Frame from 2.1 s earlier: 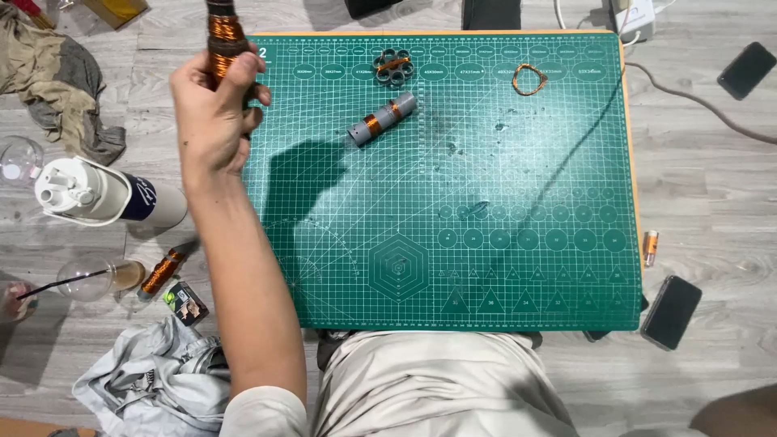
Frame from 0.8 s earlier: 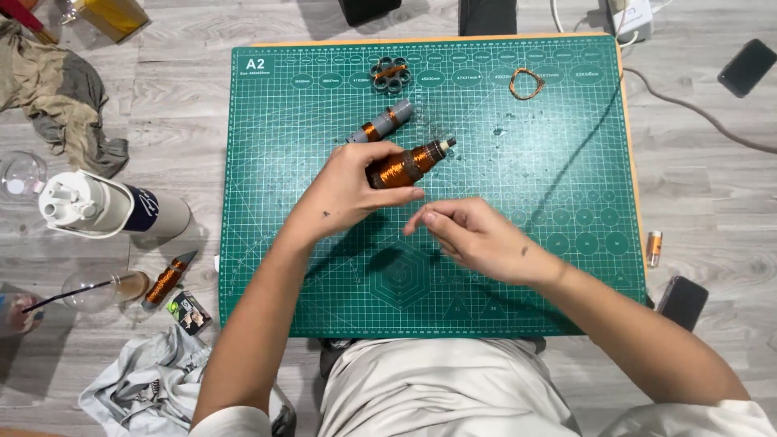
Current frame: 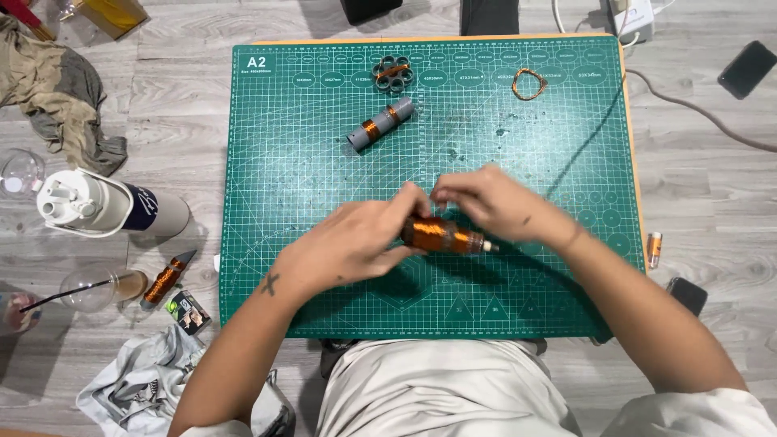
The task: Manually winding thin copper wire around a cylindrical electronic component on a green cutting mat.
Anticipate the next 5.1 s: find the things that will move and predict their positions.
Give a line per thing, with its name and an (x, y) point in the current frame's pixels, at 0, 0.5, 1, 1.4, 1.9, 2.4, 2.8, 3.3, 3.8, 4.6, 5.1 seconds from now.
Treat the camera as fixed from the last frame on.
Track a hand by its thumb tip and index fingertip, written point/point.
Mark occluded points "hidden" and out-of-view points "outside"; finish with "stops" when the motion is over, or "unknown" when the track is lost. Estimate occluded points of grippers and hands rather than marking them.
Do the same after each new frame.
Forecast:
dark spindle wound with copper wire: (422, 233) (432, 248) (438, 247) (416, 216) (416, 218) (415, 230) (413, 218) (414, 211) (412, 224) (432, 277) (427, 262)
left hand: (407, 248)/(417, 208) (411, 261)/(424, 228) (417, 261)/(427, 223) (390, 225)/(399, 202) (391, 227)/(398, 204) (388, 240)/(400, 214) (390, 233)/(397, 207) (391, 232)/(397, 201) (406, 250)/(404, 213) (410, 289)/(423, 259) (409, 279)/(420, 247)
right hand: (452, 188)/(427, 192) (459, 198)/(445, 208) (464, 207)/(443, 212) (456, 225)/(427, 227) (457, 229)/(430, 229) (460, 240)/(439, 245) (442, 258)/(426, 263) (448, 257)/(429, 262) (445, 265)/(423, 271) (462, 232)/(443, 242) (458, 235)/(449, 247)

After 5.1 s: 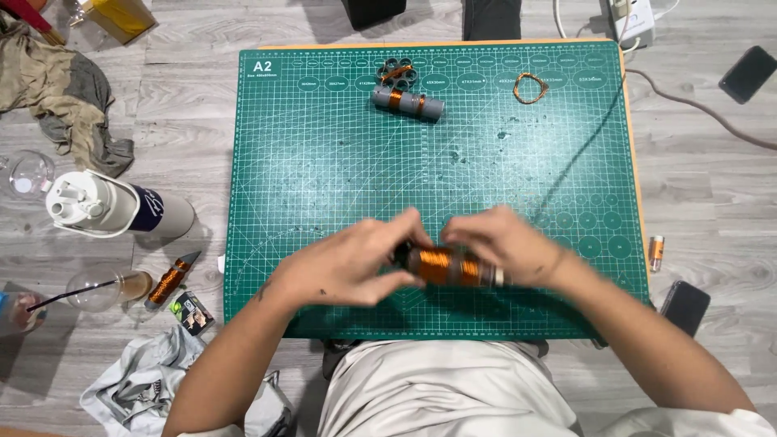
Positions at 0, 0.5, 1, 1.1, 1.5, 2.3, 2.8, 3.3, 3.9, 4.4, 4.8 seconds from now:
dark spindle wound with copper wire: (427, 262) (432, 256) (443, 250) (422, 221) (445, 258) (425, 238) (429, 254) (414, 219) (353, 214) (357, 205) (395, 195)
grey tube with copper wire bands: (408, 103) (408, 103) (408, 103) (408, 103) (408, 103) (408, 103) (408, 103) (408, 103) (547, 40) (472, 84) (472, 84)
left hand: (409, 280)/(420, 247) (415, 276)/(422, 244) (416, 265)/(423, 236) (401, 241)/(404, 211) (417, 275)/(422, 242) (402, 248)/(409, 223) (409, 265)/(418, 239) (410, 240)/(423, 204) (361, 244)/(371, 188) (366, 226)/(373, 185) (387, 217)/(399, 177)
right hand: (458, 237)/(449, 249) (460, 227)/(440, 236) (456, 215)/(432, 214) (447, 264)/(428, 268) (452, 233)/(433, 240) (457, 244)/(440, 254) (455, 245)/(441, 254) (451, 272)/(448, 277) (556, 61)/(558, 9) (423, 128)/(424, 88) (419, 238)/(409, 247)

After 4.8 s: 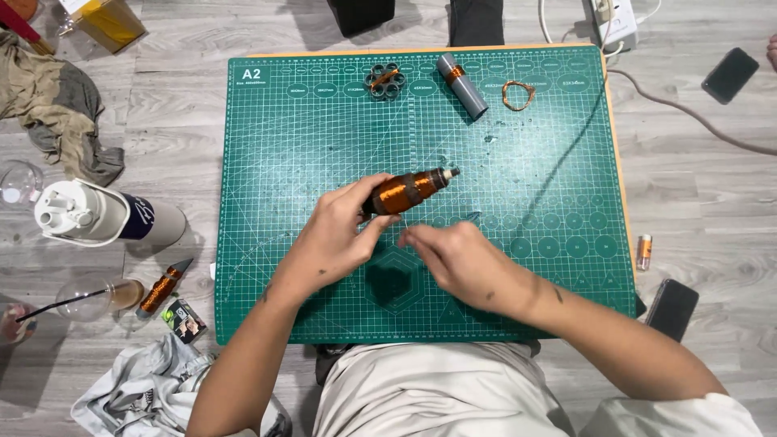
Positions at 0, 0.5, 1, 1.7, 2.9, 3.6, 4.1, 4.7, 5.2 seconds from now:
dark spindle wound with copper wire: (390, 197) (439, 248) (440, 259) (412, 218) (412, 202) (427, 240) (418, 222) (428, 250) (426, 250)
left hand: (381, 219)/(393, 179) (413, 261)/(420, 231) (414, 269)/(418, 241) (392, 225)/(393, 201) (394, 217)/(399, 190) (406, 253)/(411, 229) (394, 234)/(399, 207) (408, 264)/(417, 235) (403, 263)/(412, 236)
right hand: (414, 239)/(404, 249) (452, 196)/(429, 199) (452, 206)/(428, 203) (444, 250)/(421, 251) (446, 263)/(428, 263) (448, 209)/(434, 212) (449, 233)/(432, 237) (460, 203)/(437, 206) (459, 207)/(446, 220)

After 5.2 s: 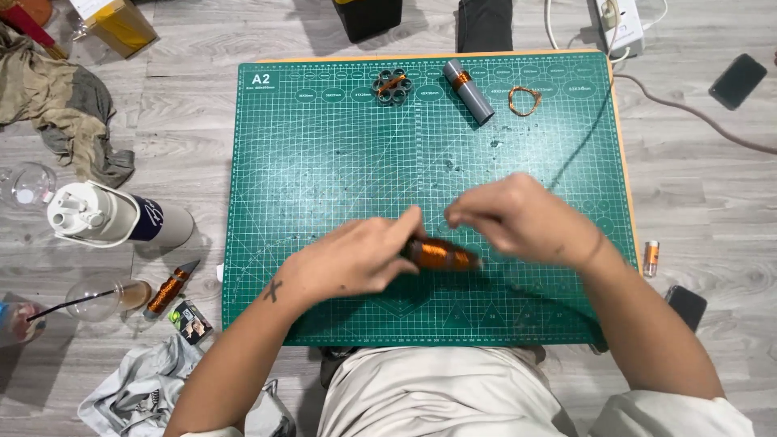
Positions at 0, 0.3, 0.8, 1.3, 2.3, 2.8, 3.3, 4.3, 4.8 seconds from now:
dark spindle wound with copper wire: (427, 252) (410, 208) (414, 200) (413, 203) (422, 244) (445, 192) (466, 171) stops
left hand: (405, 266)/(413, 238) (387, 225)/(393, 193) (392, 217)/(393, 190) (385, 222)/(391, 194) (415, 261)/(417, 227) (428, 210)/(433, 171) (305, 410)/(308, 402) unknown
right hand: (461, 210)/(448, 224) (437, 270)/(420, 277) (436, 261)/(422, 272) (438, 268)/(419, 272) (449, 239)/(427, 237) (435, 208)/(434, 208) (455, 169)/(457, 184) (454, 159)/(456, 183) (459, 161)/(460, 183)

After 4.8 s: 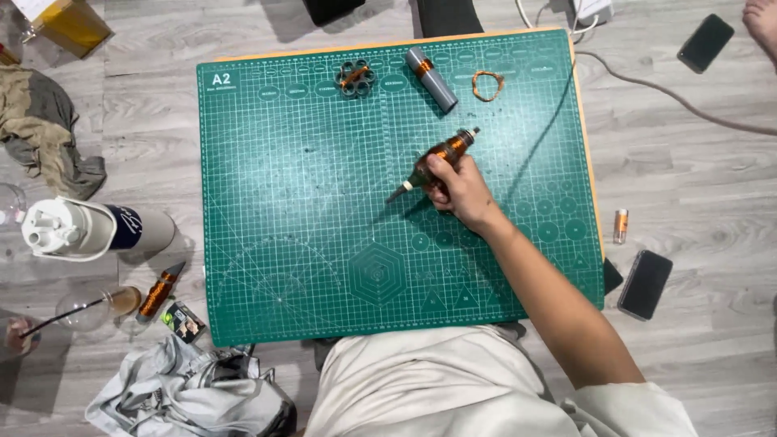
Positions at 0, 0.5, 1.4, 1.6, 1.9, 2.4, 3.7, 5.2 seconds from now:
dark spindle wound with copper wire: (437, 161) (437, 177) (438, 148) (408, 171) (401, 149) (373, 148) (371, 154) (377, 158)
right hand: (429, 154)/(433, 175) (432, 180)/(432, 189) (430, 154)/(426, 163) (396, 184)/(405, 194) (388, 163)/(416, 179) (414, 153)/(410, 176) (405, 149)/(406, 153) (423, 134)/(413, 149)

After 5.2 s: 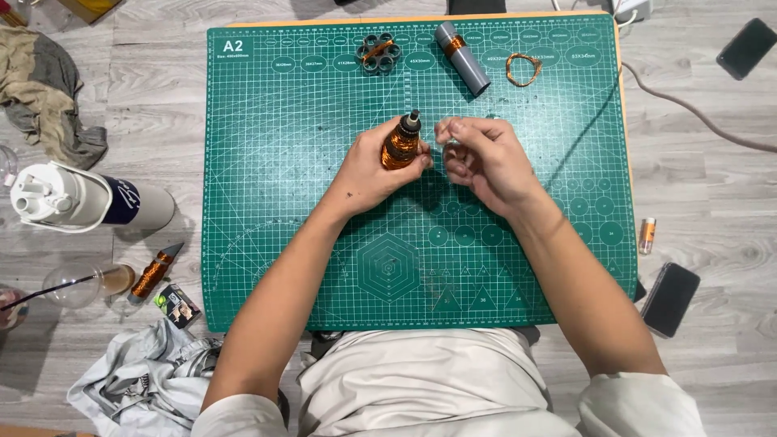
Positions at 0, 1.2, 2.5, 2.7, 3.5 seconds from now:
dark spindle wound with copper wire: (399, 148) (360, 128) (396, 143) (389, 137) (395, 139)
left hand: (427, 162)/(421, 150) (388, 138)/(379, 137) (417, 156)/(403, 144) (412, 153)/(397, 139) (380, 153)/(394, 115)
right hand: (453, 123)/(441, 141) (474, 151)/(462, 163) (419, 150)/(417, 113) (420, 156)/(410, 111) (421, 167)/(409, 170)

